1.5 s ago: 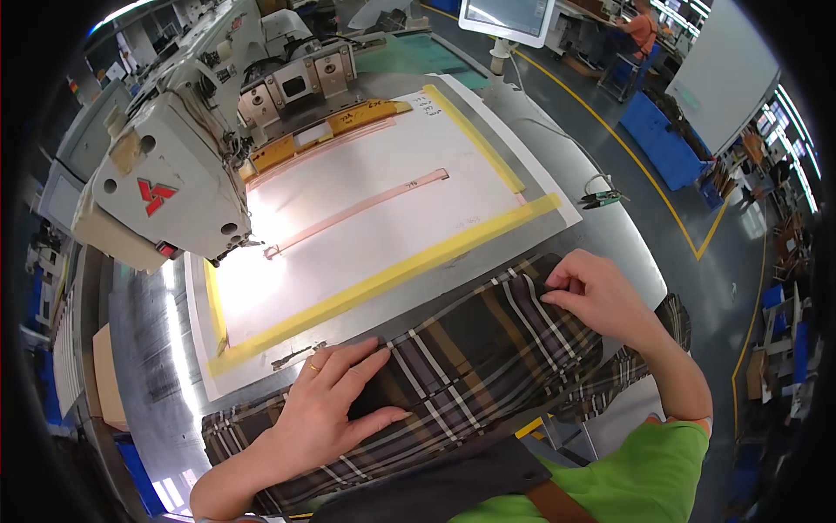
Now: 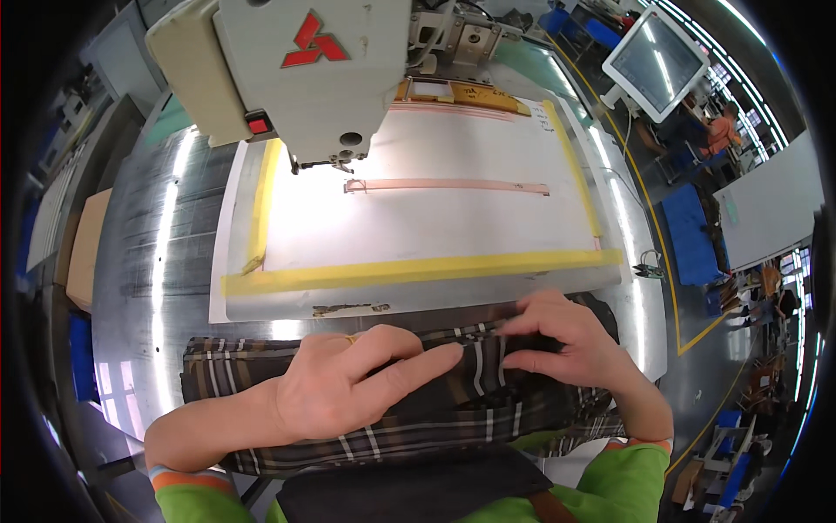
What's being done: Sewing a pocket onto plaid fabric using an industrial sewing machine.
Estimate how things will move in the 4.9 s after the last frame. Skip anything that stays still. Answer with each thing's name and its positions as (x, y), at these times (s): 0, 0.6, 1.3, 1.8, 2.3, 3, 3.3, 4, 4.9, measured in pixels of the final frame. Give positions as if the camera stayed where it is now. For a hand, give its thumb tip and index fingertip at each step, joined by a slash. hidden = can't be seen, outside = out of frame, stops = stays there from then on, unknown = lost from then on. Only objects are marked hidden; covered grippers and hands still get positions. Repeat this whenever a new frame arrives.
plaid fabric panel: (425, 399) (381, 209) (410, 208) (405, 210) (410, 209) (401, 209) (398, 205) (394, 203) (411, 191)
left hand: (404, 380)/(435, 350) (298, 209)/(297, 189) (349, 231)/(350, 199) (334, 224)/(339, 193) (351, 228)/(352, 200) (352, 229)/(363, 202) (342, 233)/(352, 212) stops
right hand: (512, 368)/(514, 335) (497, 193)/(511, 192) (539, 139)/(563, 155) (559, 142)/(578, 165) (566, 141)/(581, 157) (417, 211)/(392, 196) (420, 210)/(391, 197) (416, 206)/(391, 193) (415, 203)/(392, 191)

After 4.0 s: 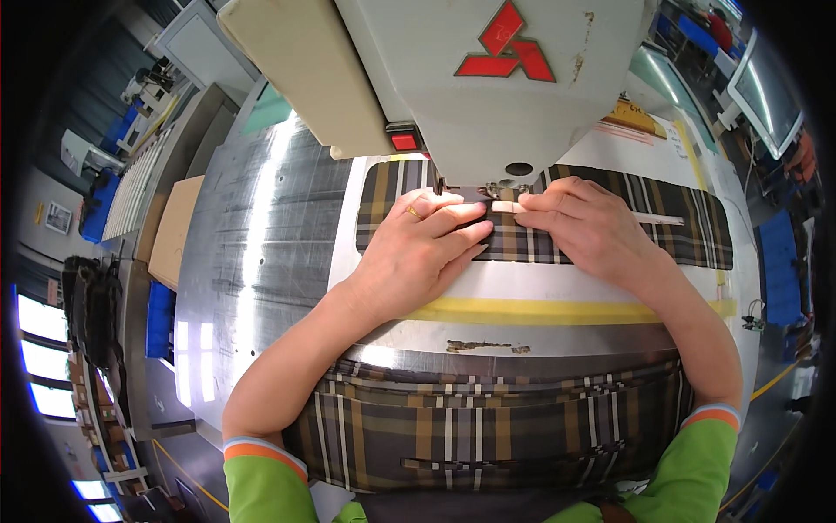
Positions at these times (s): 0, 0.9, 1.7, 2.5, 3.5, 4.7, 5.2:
plaid fabric panel: (529, 225) (547, 213) (533, 216) (431, 220) (406, 219) (408, 220) (415, 219)
left hand: (471, 253)/(487, 232) (469, 246)/(482, 226) (432, 264)/(443, 246) (467, 256)/(488, 230) (478, 253)/(486, 226) (478, 259)/(492, 224) (475, 250)/(500, 218)
right hand: (551, 231)/(528, 215) (549, 226)/(527, 211) (697, 215)/(695, 188) (574, 205)/(597, 187) (509, 206)/(517, 200) (512, 215)/(522, 211) (523, 207)/(537, 199)

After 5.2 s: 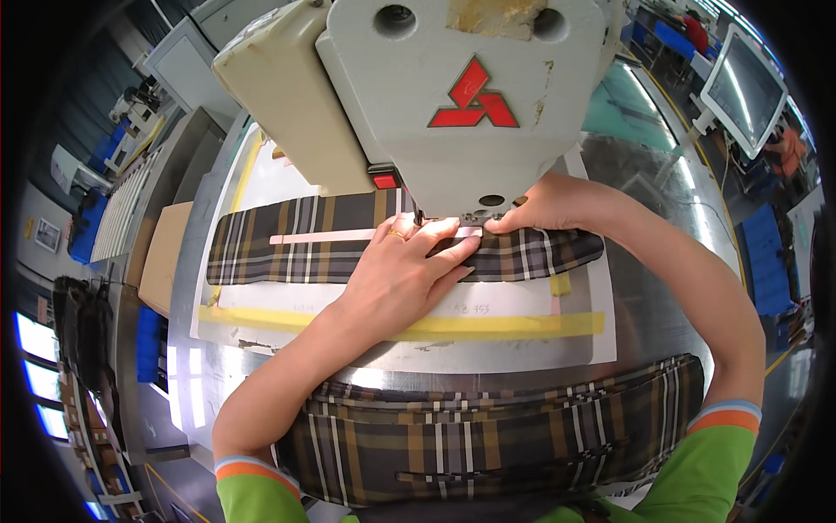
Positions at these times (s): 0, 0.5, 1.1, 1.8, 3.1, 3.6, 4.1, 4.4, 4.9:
plaid fabric panel: (396, 243) (396, 241) (391, 239) (391, 243) (392, 236) (408, 233) (426, 208) (478, 214) (534, 206)
left hand: (455, 271)/(477, 239) (438, 267)/(455, 255) (441, 265)/(456, 251) (438, 268)/(452, 253) (432, 263)/(452, 245) (390, 272)/(411, 222) (247, 249)/(254, 229) (289, 247)/(304, 229) (328, 241)/(345, 226)
right hand: (499, 227)/(513, 217) (523, 265)/(492, 253) (526, 266)/(494, 255) (524, 268)/(498, 257) (528, 267)/(501, 254) (597, 235)/(604, 217) (581, 217)/(598, 207) (630, 228)/(638, 226) (670, 217)/(674, 203)

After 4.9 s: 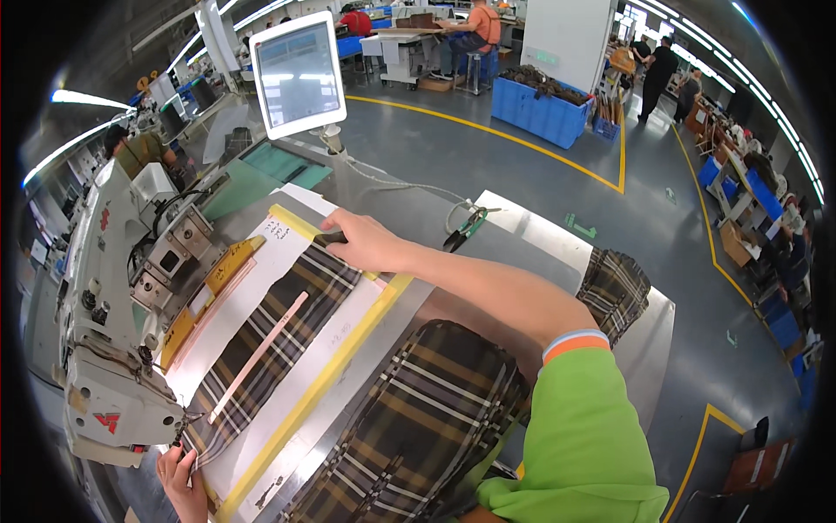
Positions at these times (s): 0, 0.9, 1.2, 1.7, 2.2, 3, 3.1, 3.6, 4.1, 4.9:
plaid fabric panel: (261, 343) (581, 339) (583, 362) (583, 362) (583, 362) (583, 362) (583, 362) (583, 362) (583, 362) hidden
plaid fabric panel: (408, 434) (408, 434) (408, 434) (379, 472) (374, 479) (368, 487) (369, 487) (364, 485) (258, 377) (262, 385)
left hand: (193, 473)/(189, 459) (521, 446)/(544, 425) (397, 471)/(400, 435) (344, 508)/(311, 474) outside/(307, 476) outside/(302, 522) outside/(298, 522) outside (193, 417)/(189, 414) (245, 442)/(228, 424)
right hand: (331, 248)/(331, 231) (641, 262)/(645, 250) (612, 236)/(617, 221) (434, 371)/(410, 338) (447, 365)/(453, 348) (433, 310)/(433, 297) (427, 303)/(418, 286) (431, 265)/(421, 256) (333, 246)/(327, 246) (349, 230)/(342, 228)

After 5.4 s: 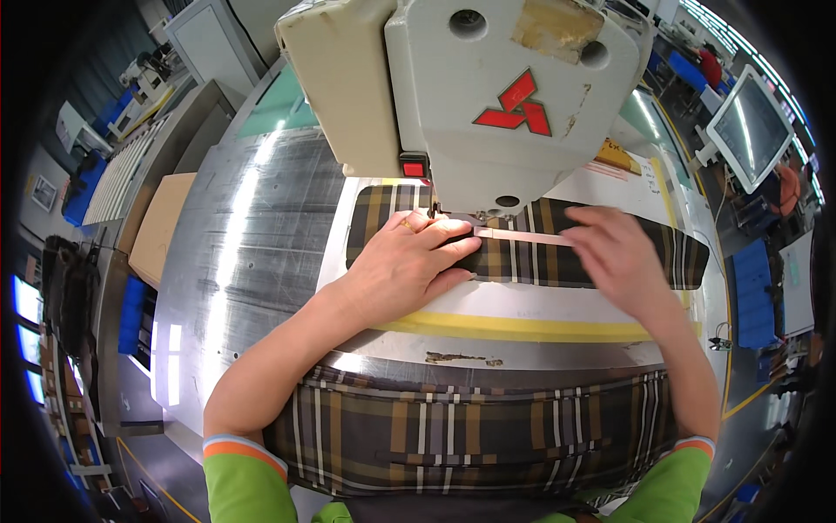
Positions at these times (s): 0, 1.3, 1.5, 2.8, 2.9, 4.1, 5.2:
plaid fabric panel: (520, 248) (524, 242) (512, 238) (525, 237) (528, 238) (404, 231) (392, 234)
left hand: (461, 278)/(475, 242) (480, 272)/(489, 247) (484, 267)/(484, 248) (429, 257)/(441, 233) (425, 257)/(436, 233) (454, 262)/(459, 248) (461, 273)/(471, 246)
right hand: (589, 242)/(581, 228) (549, 250)/(526, 238) (551, 244)/(528, 232) (606, 238)/(598, 210) (622, 236)/(617, 208) (550, 231)/(564, 221) (501, 243)/(519, 232)

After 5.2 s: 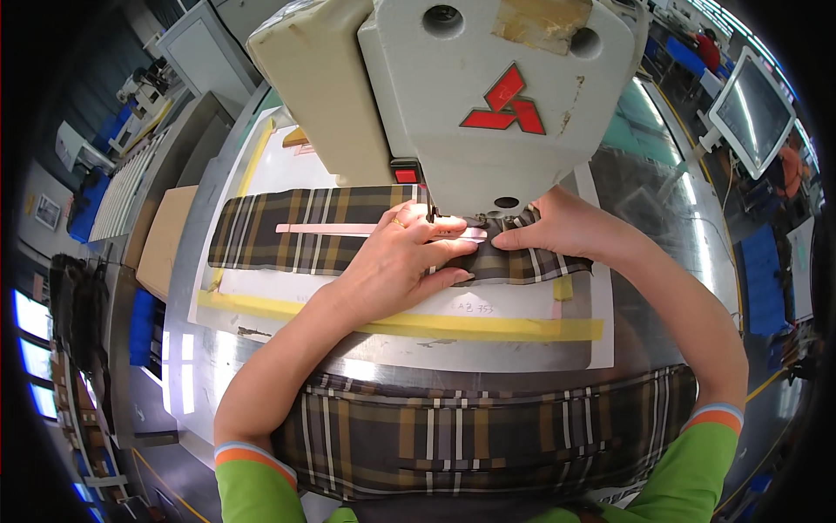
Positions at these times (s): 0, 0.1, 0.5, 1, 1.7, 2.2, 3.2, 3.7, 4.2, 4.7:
left hand: (463, 275)/(471, 246) (463, 272)/(471, 245) (462, 264)/(474, 242) (459, 267)/(480, 248) (454, 267)/(480, 244) (457, 268)/(479, 246) (461, 266)/(479, 244) (452, 267)/(468, 241) (441, 263)/(465, 250) (442, 259)/(467, 243)
right hand: (502, 242)/(521, 229) (499, 243)/(520, 231) (494, 224)/(508, 221) (502, 235)/(517, 231) (494, 228)/(505, 221) (492, 228)/(502, 219) (491, 226)/(502, 214) (532, 222)/(534, 172) (546, 275)/(521, 265) (541, 277)/(521, 263)

